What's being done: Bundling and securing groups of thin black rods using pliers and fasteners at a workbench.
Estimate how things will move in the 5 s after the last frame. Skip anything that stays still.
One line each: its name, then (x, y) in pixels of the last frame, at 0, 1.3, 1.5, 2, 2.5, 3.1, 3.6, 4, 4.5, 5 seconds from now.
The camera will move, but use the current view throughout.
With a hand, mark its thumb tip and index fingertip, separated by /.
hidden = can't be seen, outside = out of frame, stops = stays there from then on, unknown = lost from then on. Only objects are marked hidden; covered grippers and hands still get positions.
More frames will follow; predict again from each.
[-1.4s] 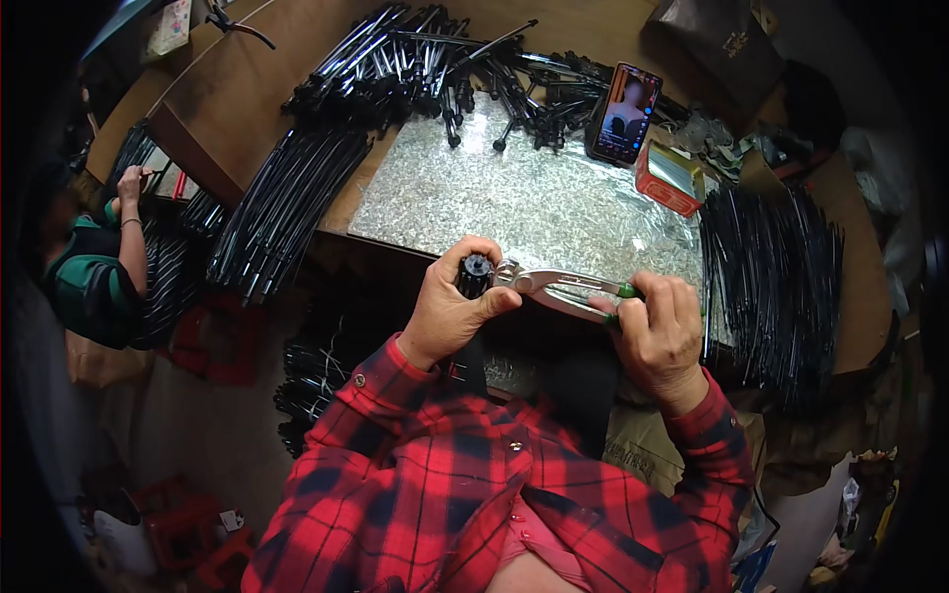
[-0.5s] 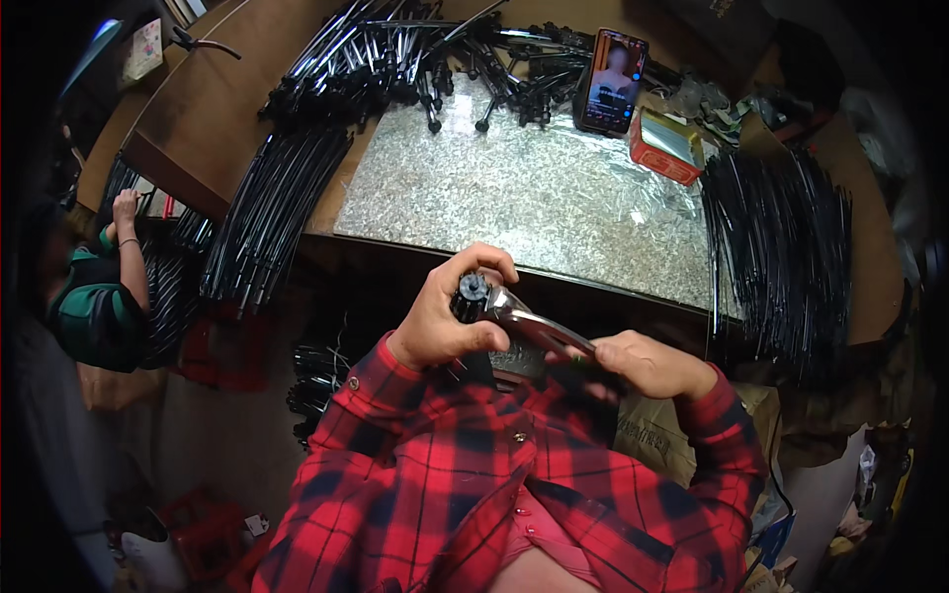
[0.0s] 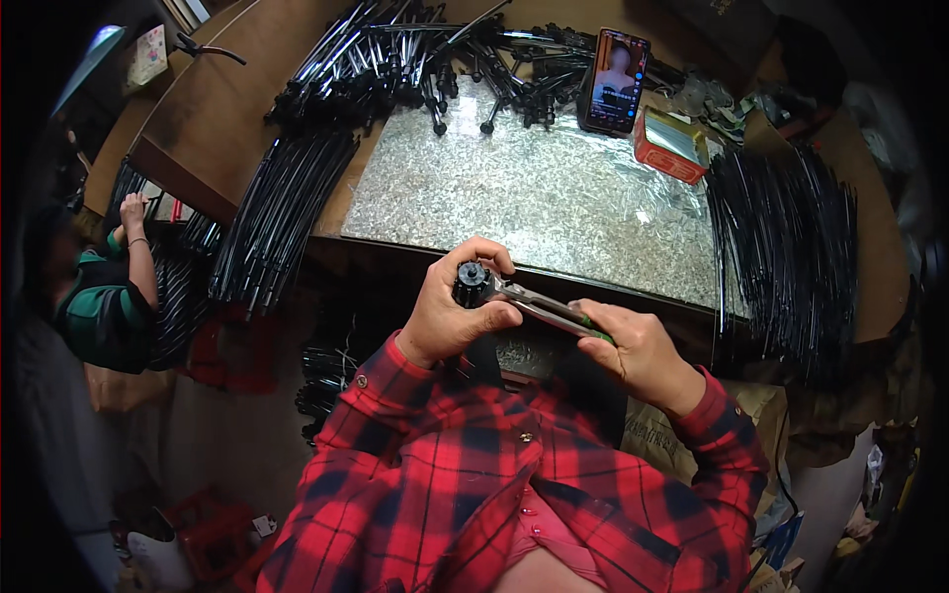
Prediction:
green-handled pliers: (552, 311) (640, 236) stops
black umbrella frame with shaft and ribs: (472, 291) (385, 277) (444, 267) (497, 261) (440, 290) (453, 289) stops
left hand: (527, 322)/(509, 270) (276, 207)/(280, 224) (288, 202)/(307, 233) (433, 307)/(426, 234) (437, 268)/(428, 244) (454, 277)/(444, 239) (443, 278)/(438, 239) (448, 274)/(439, 242) (457, 282)/(441, 243) (439, 283)/(434, 245)
right hand: (582, 345)/(579, 300) (568, 327)/(572, 294) (458, 394)/(442, 330) (474, 296)/(471, 291) (465, 305)/(485, 237) (461, 318)/(467, 307) (468, 308)/(473, 301) stops

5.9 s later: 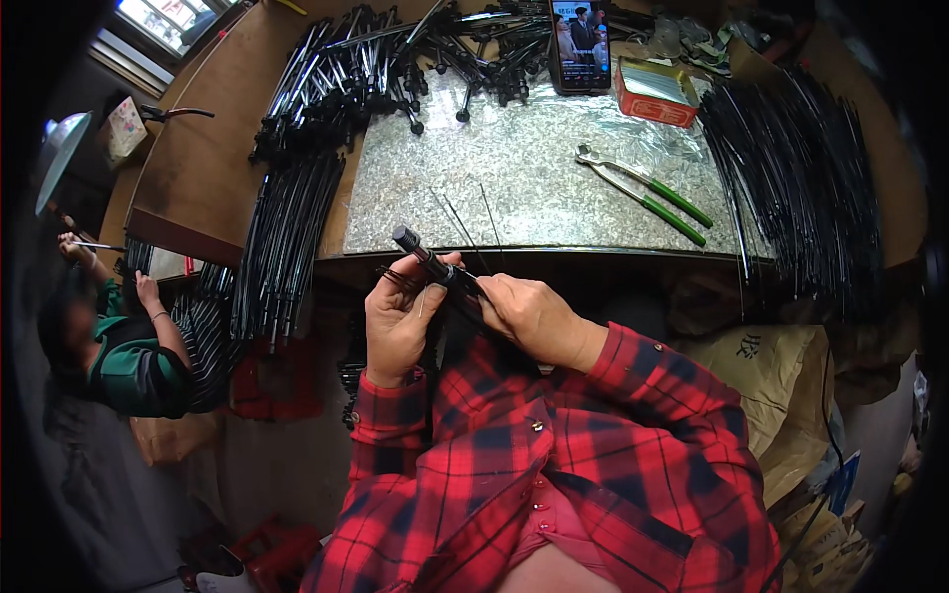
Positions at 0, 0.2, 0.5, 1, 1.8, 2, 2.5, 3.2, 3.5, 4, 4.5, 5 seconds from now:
green-handled pliers: (642, 191) (642, 191) (642, 191) (642, 191) (642, 191) (642, 191) (642, 191) (642, 191) (642, 191) (637, 184) (583, 233) (563, 262)
black umbrella frame with shaft and ribs: (461, 291) (460, 290) (459, 291) (457, 299) (455, 285) (456, 281) (453, 289) (458, 290) (454, 284) (444, 280) (462, 291) (471, 298)
left hand: (442, 286)/(436, 254) (441, 285)/(429, 255) (445, 288)/(430, 265) (446, 293)/(431, 273) (445, 279)/(439, 256) (447, 283)/(428, 256) (460, 289)/(455, 254) (467, 293)/(471, 266) (469, 283)/(461, 261) (470, 275)/(462, 267) (497, 287)/(476, 273) (509, 294)/(491, 264)
right hand: (483, 304)/(489, 295) (480, 310)/(483, 297) (475, 317)/(475, 296) (472, 320)/(465, 285) (478, 304)/(469, 254) (475, 303)/(461, 251) (470, 307)/(466, 293) (470, 308)/(469, 289) (478, 309)/(486, 303) (640, 206)/(661, 198) (611, 257)/(628, 243) (600, 251)/(603, 241)

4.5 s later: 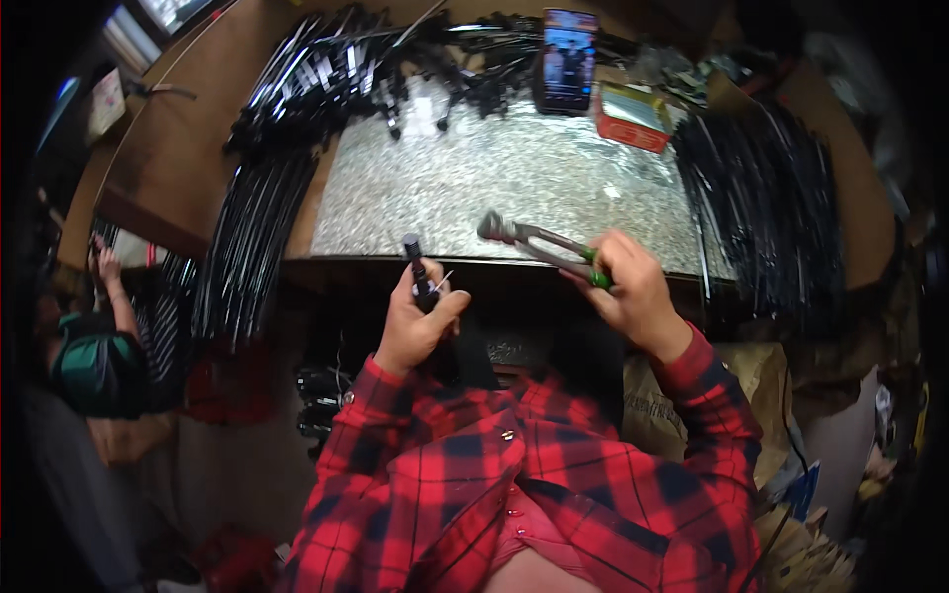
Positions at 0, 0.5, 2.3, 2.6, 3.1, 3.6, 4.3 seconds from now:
green-handled pliers: (552, 249) (528, 277) (519, 324) (528, 315) (522, 323) (592, 196) (605, 205)
black umbrella frame with shaft and ribs: (429, 301) (439, 309) (443, 312) (446, 309) (451, 309) (359, 214) hidden
left hand: (463, 299)/(443, 284) (477, 306)/(459, 276) (485, 322)/(474, 295) (490, 327)/(479, 298) (494, 319)/(484, 296) (359, 245)/(342, 197) (394, 216)/(389, 190)
right hand: (576, 274)/(594, 261) (567, 267)/(570, 257) (544, 348)/(541, 311) (563, 344)/(564, 282) (558, 351)/(556, 294) (610, 235)/(622, 203) (738, 163)/(744, 163)

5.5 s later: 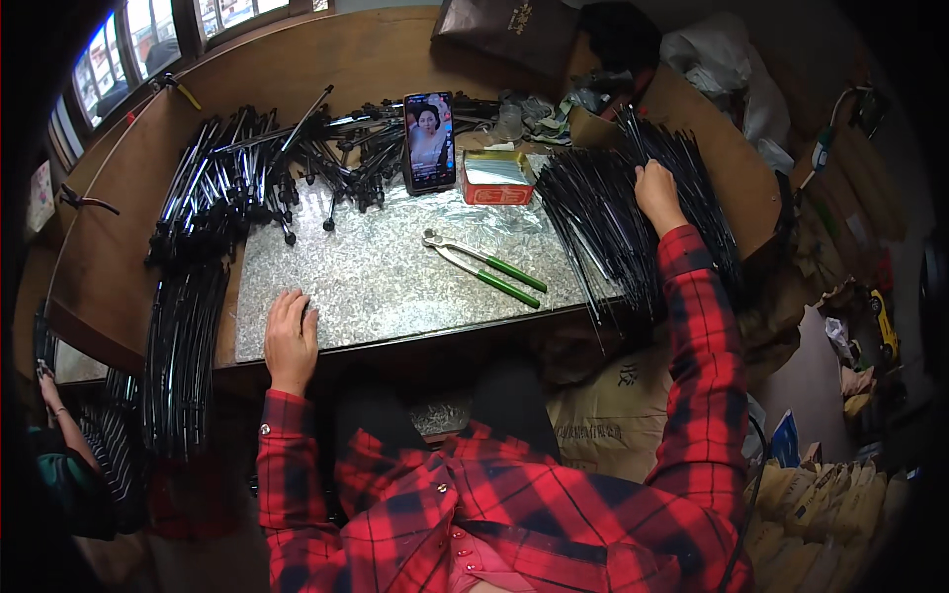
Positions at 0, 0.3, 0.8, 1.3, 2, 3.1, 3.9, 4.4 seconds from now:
bunch of thin black ribs: (647, 166) (645, 146) (744, 164) (320, 154) (330, 259) (326, 285) (335, 297) (333, 297)
left hand: (310, 313)/(304, 299) (310, 314)/(304, 300) (323, 308)/(311, 290) (375, 164)/(312, 134) (215, 261)/(255, 245) (216, 275)/(261, 240) (290, 275)/(271, 252) (247, 264)/(290, 241)
right hand: (638, 168)/(645, 175) (636, 151)/(646, 158) (716, 162)/(694, 140) (339, 252)/(342, 189) (442, 263)/(430, 249) (433, 282)/(436, 305) (420, 299)/(425, 322) (418, 320)/(418, 343)

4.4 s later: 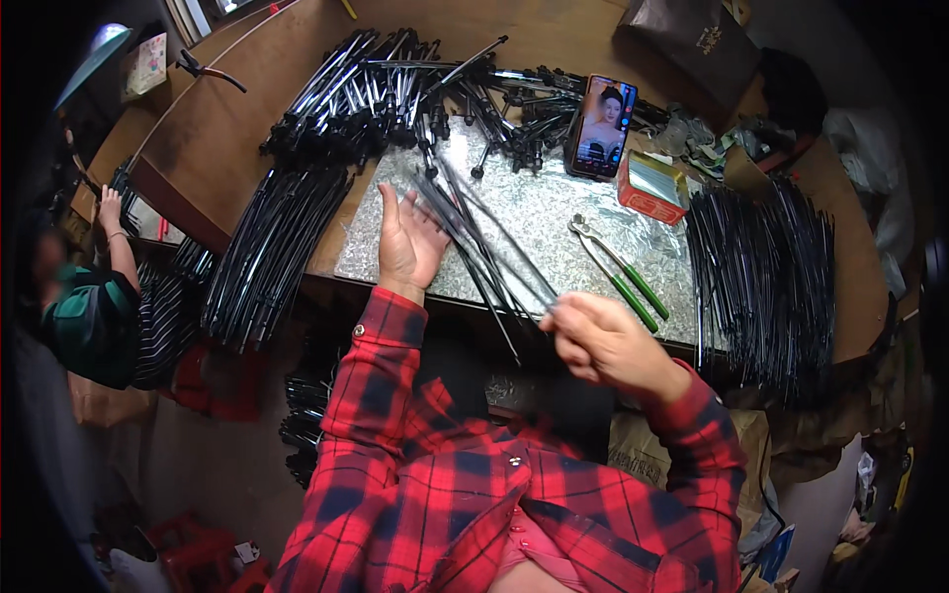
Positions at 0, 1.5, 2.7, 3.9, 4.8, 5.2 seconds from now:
bunch of thin black ribs: (474, 249) (515, 199) (525, 185) (526, 238) (530, 250) (531, 254)
left hand: (381, 182)/(432, 174) (509, 256)/(533, 253) (377, 127)/(425, 137) (546, 219)/(543, 199) (532, 287)/(508, 244) (530, 294)/(513, 253)
right hand: (556, 305)/(544, 327) (614, 319)/(595, 338) (656, 334)/(633, 349) (569, 337)/(576, 318) (528, 311)/(531, 327) (533, 311)/(535, 326)

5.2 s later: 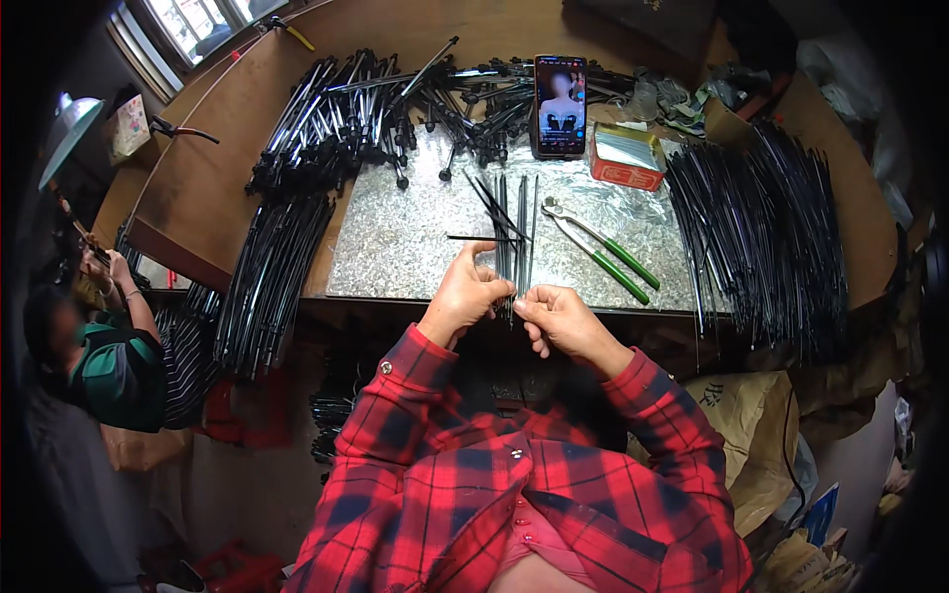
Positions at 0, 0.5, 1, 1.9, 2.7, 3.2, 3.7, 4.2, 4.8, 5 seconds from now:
bunch of thin black ribs: (509, 245) (488, 244) (487, 245) (478, 243) (478, 247) (485, 244) (488, 248) (493, 243) (501, 244) (504, 243)
left hand: (513, 285)/(494, 247) (483, 281)/(466, 250) (499, 285)/(472, 251) (474, 282)/(470, 276) (475, 283)/(472, 271) (463, 287)/(465, 275) (497, 284)/(479, 264) (482, 261)/(450, 241) (500, 241)/(493, 235) (501, 237)/(496, 228)
right hand: (517, 301)/(522, 316) (542, 287)/(541, 307) (499, 304)/(515, 323) (484, 307)/(501, 325) (491, 305)/(505, 321) (512, 299)/(518, 315) (512, 306)/(524, 318) (524, 249)/(533, 215) (515, 239)/(511, 221) (510, 229)/(511, 225)

